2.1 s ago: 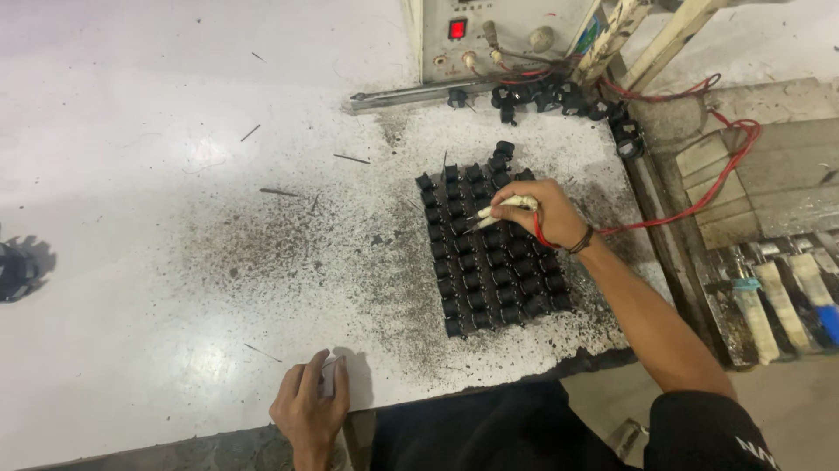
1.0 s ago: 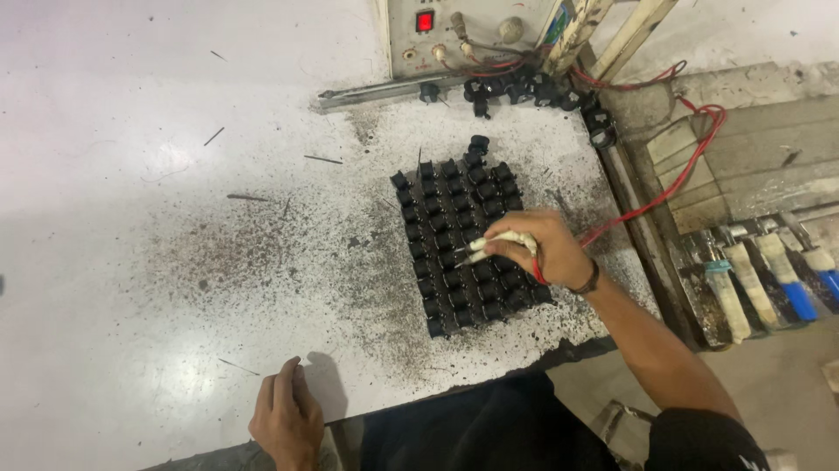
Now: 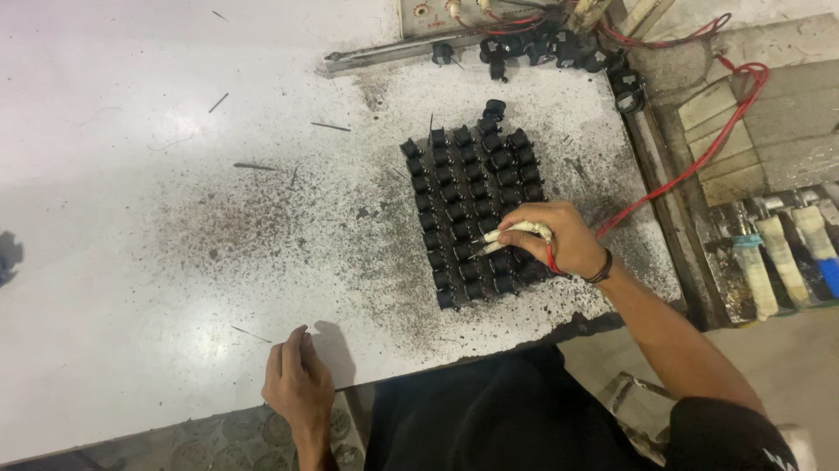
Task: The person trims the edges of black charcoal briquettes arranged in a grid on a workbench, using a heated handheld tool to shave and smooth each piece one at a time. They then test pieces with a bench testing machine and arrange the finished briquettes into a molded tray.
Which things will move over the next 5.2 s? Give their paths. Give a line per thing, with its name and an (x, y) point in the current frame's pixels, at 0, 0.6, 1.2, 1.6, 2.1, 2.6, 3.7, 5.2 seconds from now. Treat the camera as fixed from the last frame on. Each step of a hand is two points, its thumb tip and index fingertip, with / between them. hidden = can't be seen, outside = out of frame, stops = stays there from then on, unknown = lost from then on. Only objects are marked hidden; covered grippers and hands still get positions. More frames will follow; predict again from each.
white two-pronged probe with red cable: (511, 233) (519, 254) (526, 277) (507, 284) (495, 262) (496, 252) (482, 198) (461, 137)
right hand: (501, 242)/(500, 230) (507, 262)/(506, 249) (511, 286)/(508, 272) (499, 298)/(496, 280) (486, 274)/(484, 261) (485, 263)/(482, 249) (472, 211)/(469, 197) (452, 150)/(452, 138)

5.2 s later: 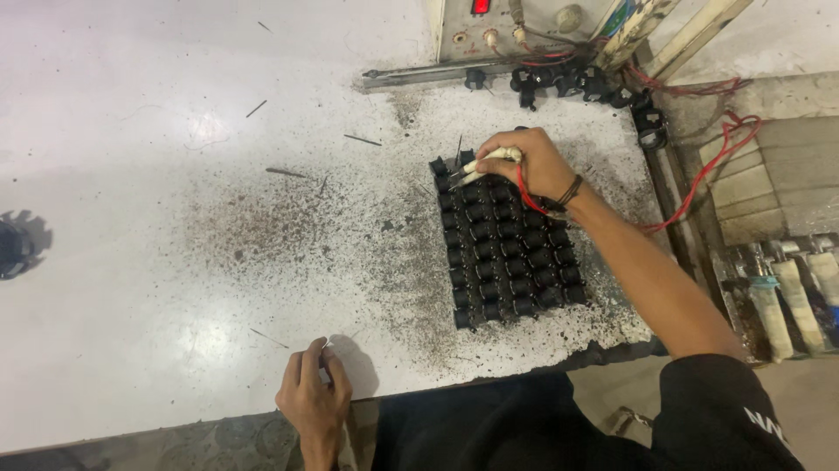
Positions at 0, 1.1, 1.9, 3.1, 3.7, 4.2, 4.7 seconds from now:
white two-pronged probe with red cable: (490, 160) (527, 130) hidden hidden hidden hidden hidden
clear molded plastic tray: hidden hidden hidden hidden hidden outside (89, 417)
thin metal wire: hidden hidden (316, 339) hidden hidden (290, 333) hidden
left hand: (325, 351)/(322, 340) (321, 360)/(324, 351) (274, 399)/(246, 401) outside (59, 277)/(51, 282) outside (262, 293)/(269, 273)
right hand: (481, 171)/(481, 160) (519, 139)/(511, 126) (354, 262)/(363, 262) (301, 301)/(272, 280) (320, 311)/(296, 297) (330, 238)/(311, 263) (455, 204)/(431, 212)

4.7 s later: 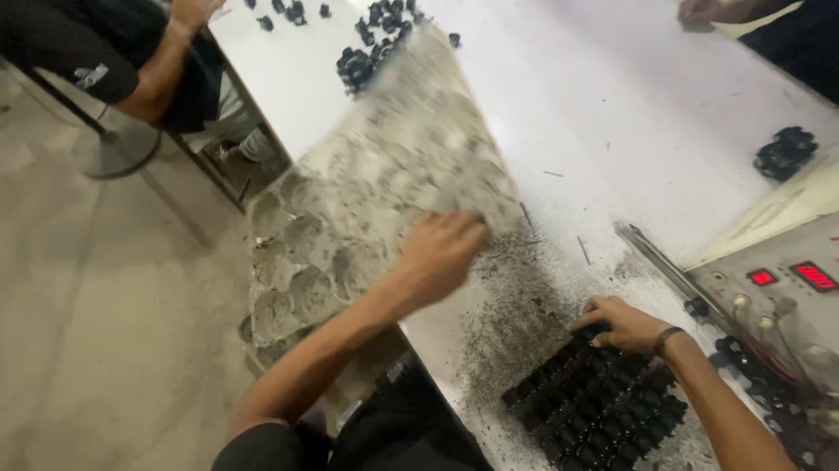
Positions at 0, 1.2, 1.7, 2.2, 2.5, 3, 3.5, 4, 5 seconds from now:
clear molded plastic tray: (380, 196) (478, 200) stops
handful of black briquettes: (596, 332) (631, 202) stops
handful of black briquettes: hidden hidden (639, 335) (613, 346) (650, 287) (592, 186) stops
handful of black briquettes: hidden hidden (529, 390) (538, 393) (529, 297) (541, 204) (540, 191) stops
handful of black briquettes: hidden hidden hidden hidden hidden hidden (572, 203) (566, 150) (566, 150)
handful of black briquettes: hidden hidden hidden hidden hidden (554, 408) (561, 415) (509, 188) (531, 171)
left hand: (472, 243)/(484, 240) (496, 110)/(469, 51) (513, 248)/(522, 219) (508, 426)/(542, 389) (533, 321)/(536, 286) (541, 226)/(549, 210) (529, 457)/(563, 416) (540, 200)/(531, 159) (567, 183)/(550, 149)
right hand: (589, 345)/(568, 330) (598, 327)/(568, 308) (541, 310)/(530, 285) (606, 369)/(590, 348) (622, 300)/(615, 276) (607, 333)/(565, 319) (559, 210)/(553, 193) (654, 331)/(617, 311) (536, 313)/(511, 290)

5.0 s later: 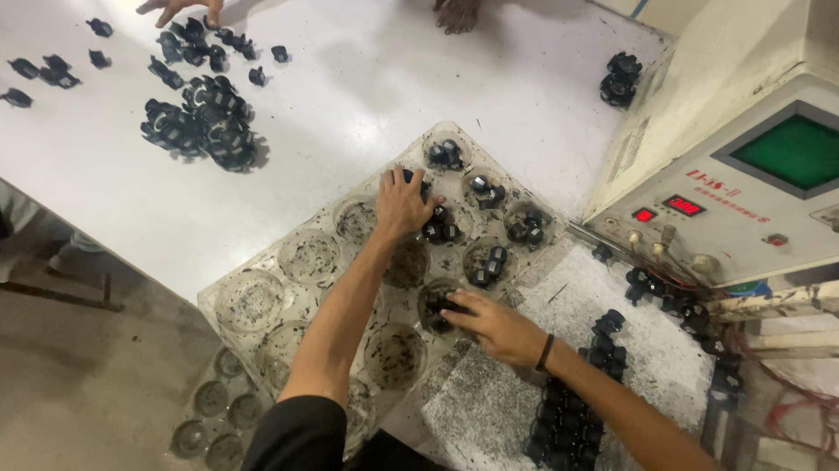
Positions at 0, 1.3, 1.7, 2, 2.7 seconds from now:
handful of black briquettes: hidden (509, 419) (367, 215) (360, 218) (360, 218)
left hand: (453, 189)/(423, 158) (504, 442)/(530, 407) (387, 211)/(374, 195) (436, 298)/(432, 280) (443, 297)/(450, 283)
right hand: (473, 326)/(441, 313) (464, 284)/(452, 272) (456, 264)/(456, 258) (458, 255)/(438, 249) (614, 356)/(591, 334)

